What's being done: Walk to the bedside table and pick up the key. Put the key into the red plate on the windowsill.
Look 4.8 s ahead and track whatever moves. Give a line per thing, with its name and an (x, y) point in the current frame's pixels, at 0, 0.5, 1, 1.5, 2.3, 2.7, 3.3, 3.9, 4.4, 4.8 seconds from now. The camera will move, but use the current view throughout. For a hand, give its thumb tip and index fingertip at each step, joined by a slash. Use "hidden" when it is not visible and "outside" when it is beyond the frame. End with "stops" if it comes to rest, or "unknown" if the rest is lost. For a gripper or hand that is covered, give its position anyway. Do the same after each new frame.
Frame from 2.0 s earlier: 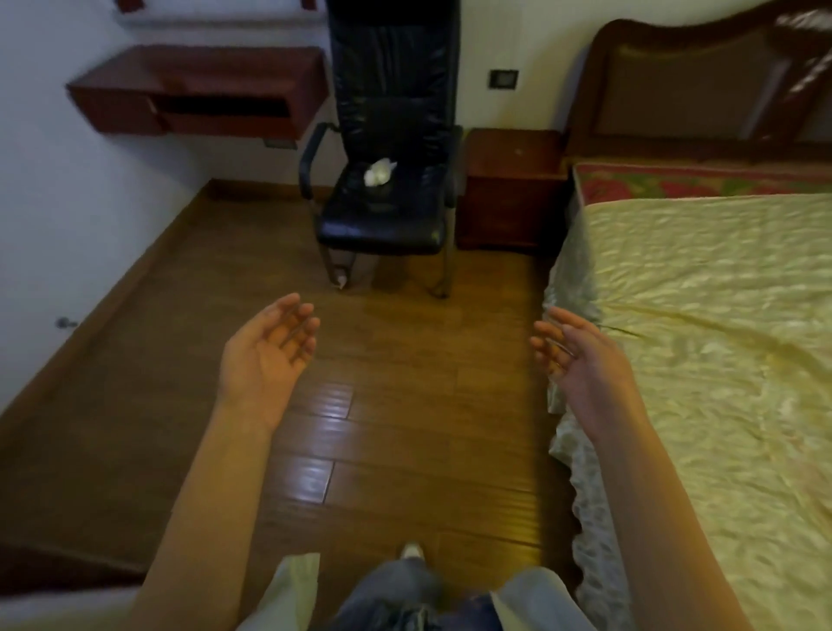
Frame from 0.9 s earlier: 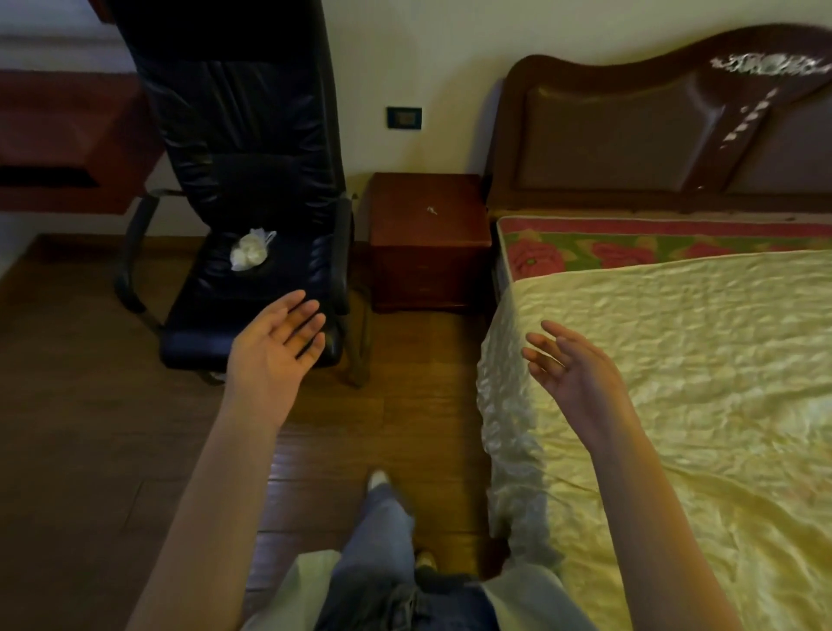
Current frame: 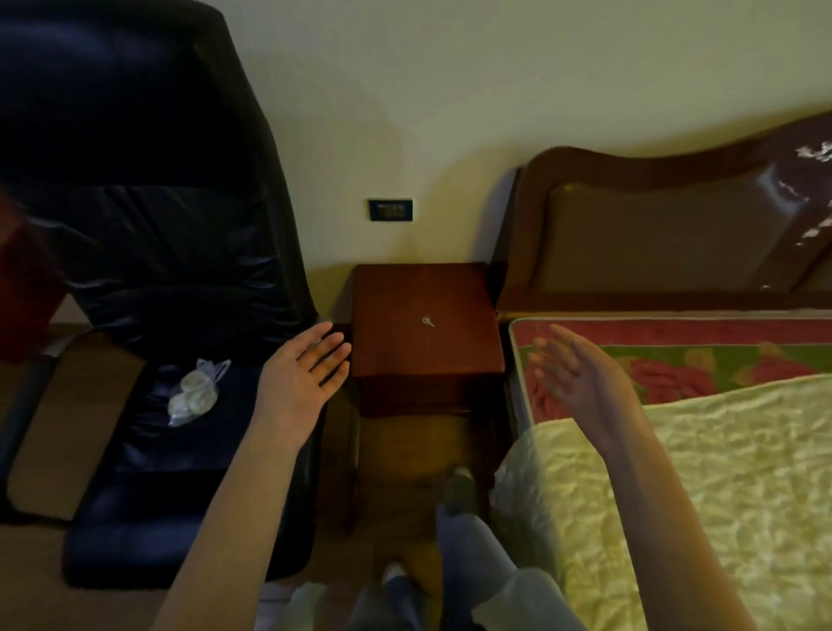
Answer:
small bunch of silver keys: (428, 321) (428, 321) (428, 321) (428, 321) (432, 298) (435, 284) (518, 187) (623, 247) (661, 432) outside
left hand: (312, 334)/(334, 324) (362, 240)/(376, 233) (391, 258)/(398, 258) (407, 314)/(412, 309) (391, 325)/(397, 322) (386, 291)/(393, 288) (388, 180)/(401, 172) (429, 152)/(444, 149) (545, 252)/(563, 258) (733, 468)/(762, 493)
right hand: (568, 336)/(547, 326) (523, 206)/(509, 204) (470, 231)/(461, 229) (439, 301)/(435, 298) (428, 325)/(425, 322) (434, 276)/(433, 275) (517, 177)/(508, 168) (634, 226)/(624, 215) (689, 411)/(679, 395) outside

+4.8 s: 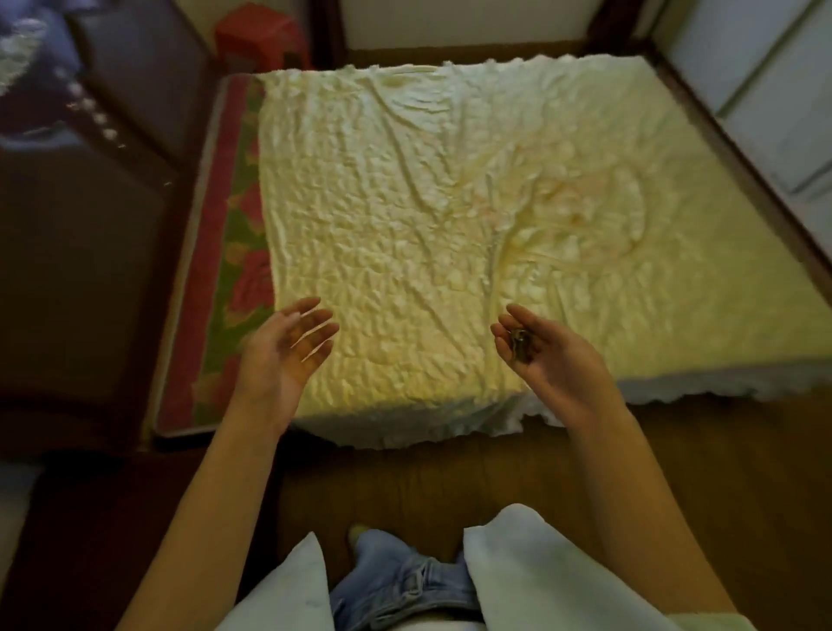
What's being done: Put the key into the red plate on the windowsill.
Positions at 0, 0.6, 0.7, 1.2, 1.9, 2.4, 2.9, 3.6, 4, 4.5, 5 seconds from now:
small bunch of silver keys: (520, 343) outside outside outside outside outside outside outside outside outside outside
left hand: (302, 314)/(321, 301) (753, 261)/(789, 262) (796, 260)/outside outside outside outside outside outside outside outside outside
right hand: (524, 317)/(505, 313) outside outside outside outside outside outside outside outside outside outside

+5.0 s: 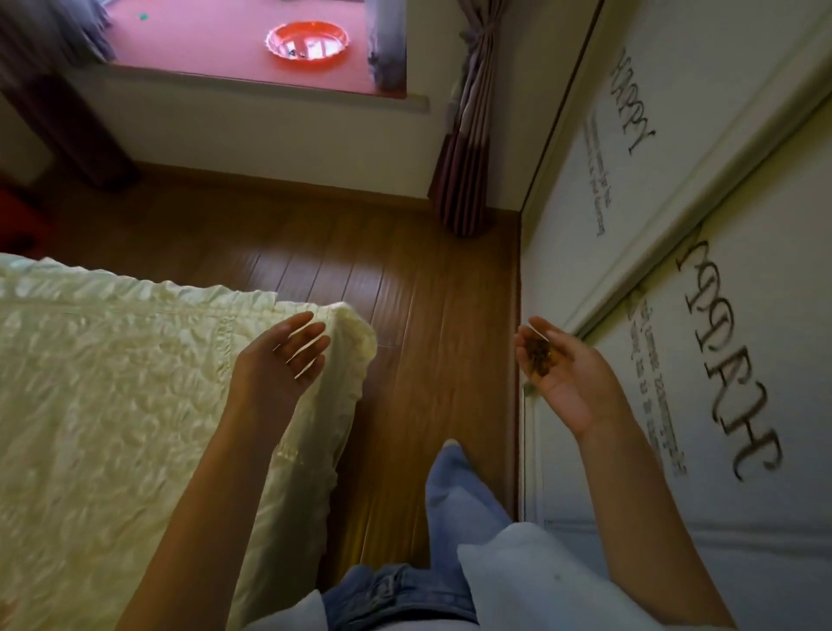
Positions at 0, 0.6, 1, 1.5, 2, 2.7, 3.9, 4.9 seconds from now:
small bunch of silver keys: (538, 354) (507, 164) (444, 72) (386, 23) outside outside outside (318, 52)
left hand: (294, 325)/(315, 316) (345, 171)/(356, 162) (314, 83)/(324, 75) (260, 30)/(269, 22) outside outside outside outside
right hand: (543, 331)/(527, 320) (506, 150)/(495, 144) (443, 63)/(434, 58) (386, 18)/(377, 11) outside outside outside (320, 52)/(316, 52)

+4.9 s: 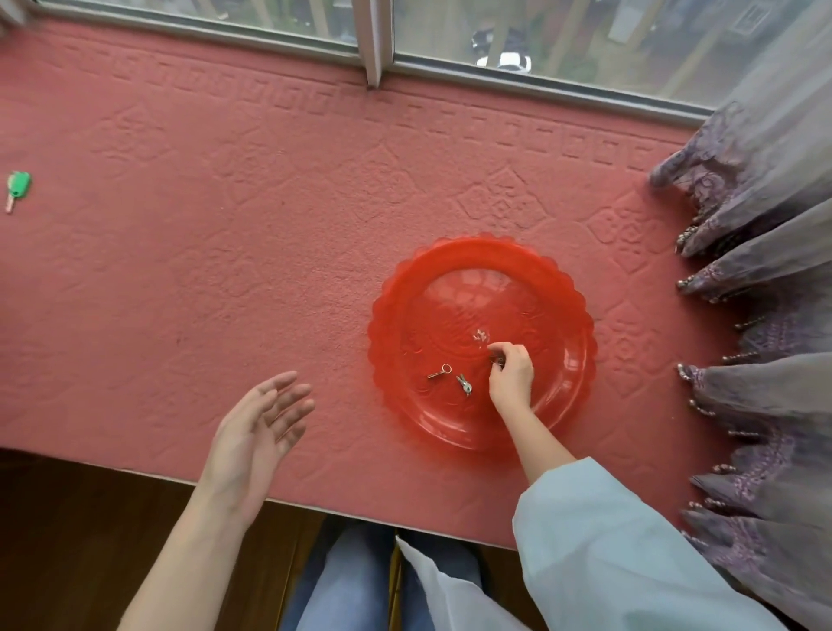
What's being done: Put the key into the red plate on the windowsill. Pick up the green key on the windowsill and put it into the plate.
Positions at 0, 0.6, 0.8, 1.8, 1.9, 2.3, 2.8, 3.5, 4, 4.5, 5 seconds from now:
left hand: (276, 389)/(298, 372) (253, 365)/(273, 343) (164, 355)/(186, 330) outside unknown
right hand: (506, 368)/(490, 351) (513, 330)/(498, 312) (507, 289)/(488, 272) outside outside outside outside outside outside (6, 186)/(27, 170) (41, 238)/(42, 226)

